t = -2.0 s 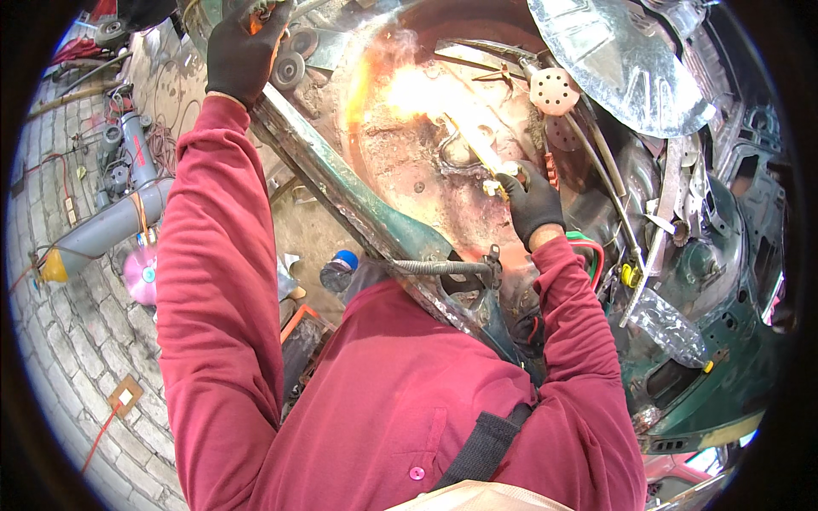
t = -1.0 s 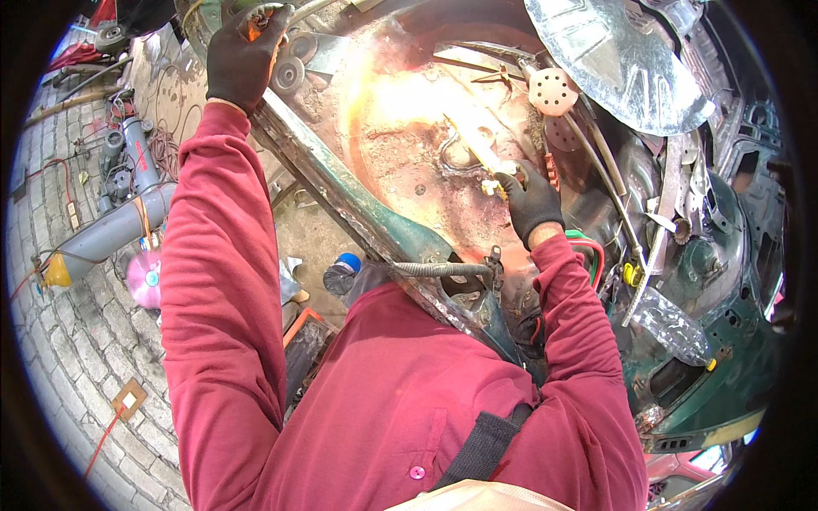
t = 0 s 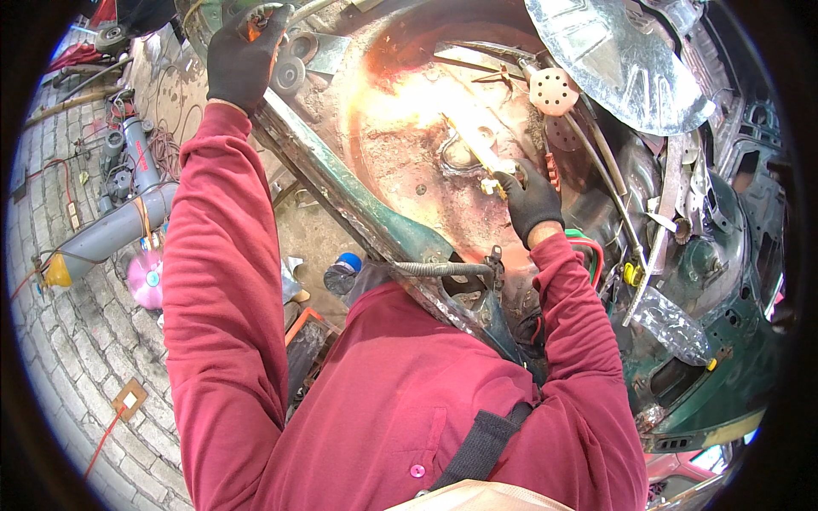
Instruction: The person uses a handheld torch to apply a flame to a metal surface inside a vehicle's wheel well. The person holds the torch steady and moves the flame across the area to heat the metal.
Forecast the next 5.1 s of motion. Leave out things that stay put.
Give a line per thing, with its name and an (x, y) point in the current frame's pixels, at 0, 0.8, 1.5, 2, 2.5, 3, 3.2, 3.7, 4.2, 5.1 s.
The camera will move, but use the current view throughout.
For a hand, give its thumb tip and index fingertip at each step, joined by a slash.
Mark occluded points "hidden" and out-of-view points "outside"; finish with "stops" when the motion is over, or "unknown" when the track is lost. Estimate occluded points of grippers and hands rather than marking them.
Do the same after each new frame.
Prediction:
brass gas torch: (484, 151) (484, 151) (483, 152) (511, 160) (498, 143) (478, 151) stops
left hand: (282, 17)/(281, 15) (282, 18)/(280, 13) (277, 12)/(274, 8) (159, 33)/(160, 30) (187, 2)/(181, 11) stops
right hand: (499, 173)/(510, 166) (499, 173)/(508, 168) (500, 176)/(513, 167) (522, 186)/(536, 172) (513, 170)/(528, 157) (495, 176)/(508, 166) (493, 173)/(506, 163) stops

